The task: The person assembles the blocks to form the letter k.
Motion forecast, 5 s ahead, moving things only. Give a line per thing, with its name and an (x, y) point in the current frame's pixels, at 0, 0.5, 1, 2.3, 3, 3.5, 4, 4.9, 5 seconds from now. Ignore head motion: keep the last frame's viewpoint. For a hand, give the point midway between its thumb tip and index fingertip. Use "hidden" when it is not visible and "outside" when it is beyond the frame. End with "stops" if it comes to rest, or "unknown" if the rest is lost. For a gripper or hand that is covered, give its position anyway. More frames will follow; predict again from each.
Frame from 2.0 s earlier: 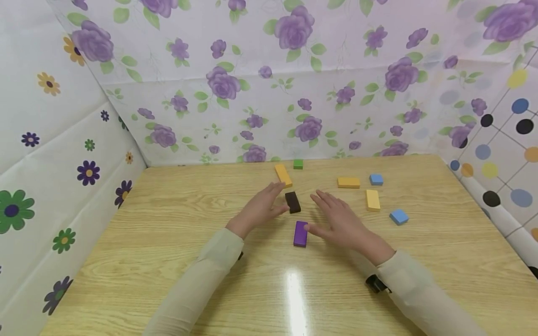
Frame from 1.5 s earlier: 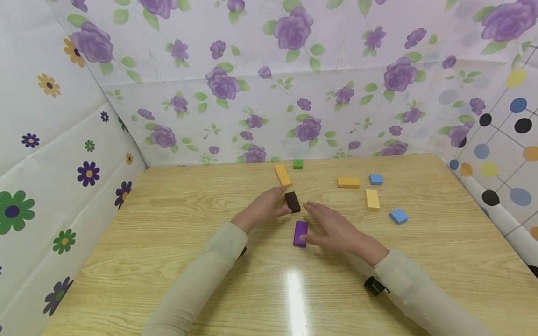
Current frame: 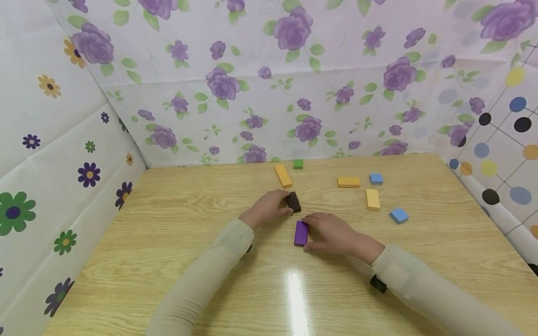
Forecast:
left hand: (288, 201) (288, 201) (289, 204) (290, 205) (291, 205) (291, 205) (292, 204) (296, 215) (295, 216)
right hand: (300, 230) (299, 231) (299, 230) (297, 227) (297, 227) (298, 227) (297, 227) (306, 209) (307, 209)

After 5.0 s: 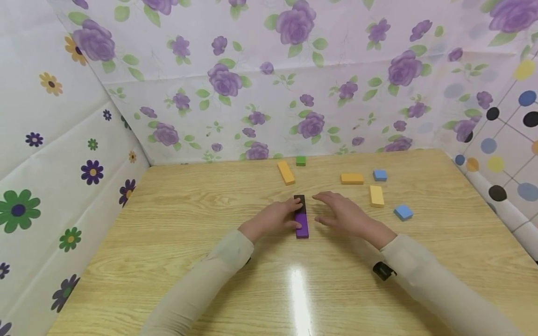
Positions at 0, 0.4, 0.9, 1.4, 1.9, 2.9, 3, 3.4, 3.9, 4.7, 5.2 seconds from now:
long orange block: (286, 172) (286, 172) (286, 172) (286, 172) (286, 172) (285, 174) (285, 174) (288, 173) (295, 178) (297, 182) (298, 182)
right hand: (310, 206) (310, 205) (303, 188) (293, 171) (286, 172) (281, 172) (281, 172) (283, 171) (291, 176) (293, 180) (295, 180)

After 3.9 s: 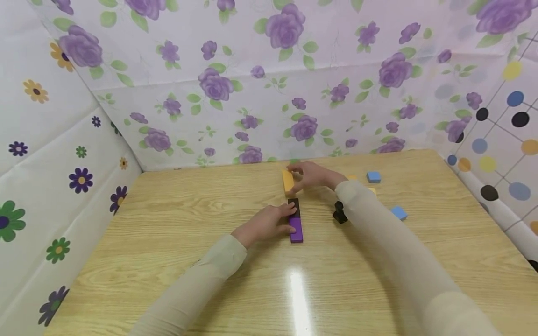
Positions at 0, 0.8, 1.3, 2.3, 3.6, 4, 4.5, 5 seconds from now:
right hand: (284, 179) (286, 184) (289, 183) (287, 183) (295, 161) (292, 163) stops

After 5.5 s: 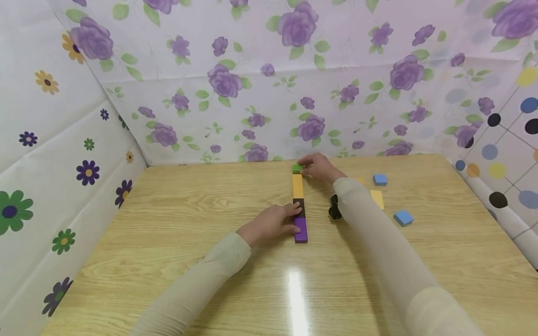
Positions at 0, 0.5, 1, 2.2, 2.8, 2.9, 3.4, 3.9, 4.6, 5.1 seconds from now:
right hand: (296, 167) (296, 168) (295, 169) (304, 165) (322, 159) (326, 159) (338, 163) (344, 172) (346, 181) (346, 182)

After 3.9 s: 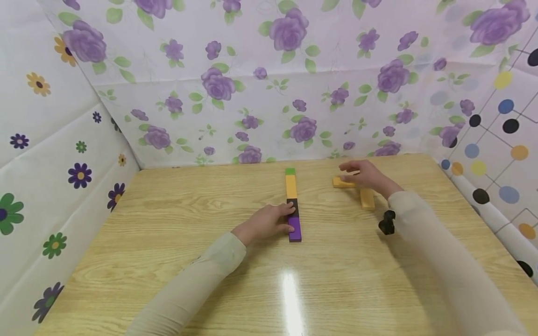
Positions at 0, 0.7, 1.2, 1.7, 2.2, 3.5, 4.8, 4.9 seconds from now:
orange rectangular block: (343, 183) (343, 182) (342, 183) (339, 181) (333, 184) (317, 202) (313, 217) (313, 217)
right hand: (336, 172) (338, 181) (338, 182) (335, 180) (328, 182) (313, 202) (308, 216) (308, 216)

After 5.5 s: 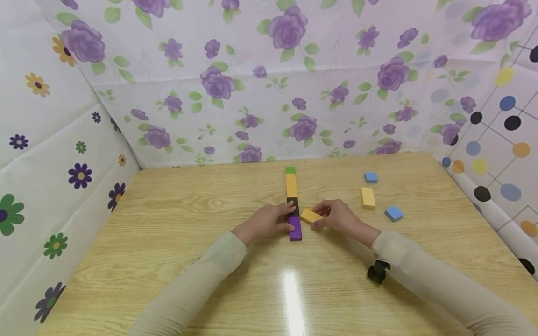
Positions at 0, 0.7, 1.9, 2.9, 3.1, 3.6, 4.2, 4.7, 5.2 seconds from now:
pale yellow rectangular block: (368, 197) (368, 197) (368, 197) (366, 196) (365, 195) (360, 194) (348, 191) (333, 191) (320, 191)
right hand: (308, 218) (308, 217) (355, 191) (358, 205) (357, 202) (356, 196) (344, 191) (331, 191) (318, 190)

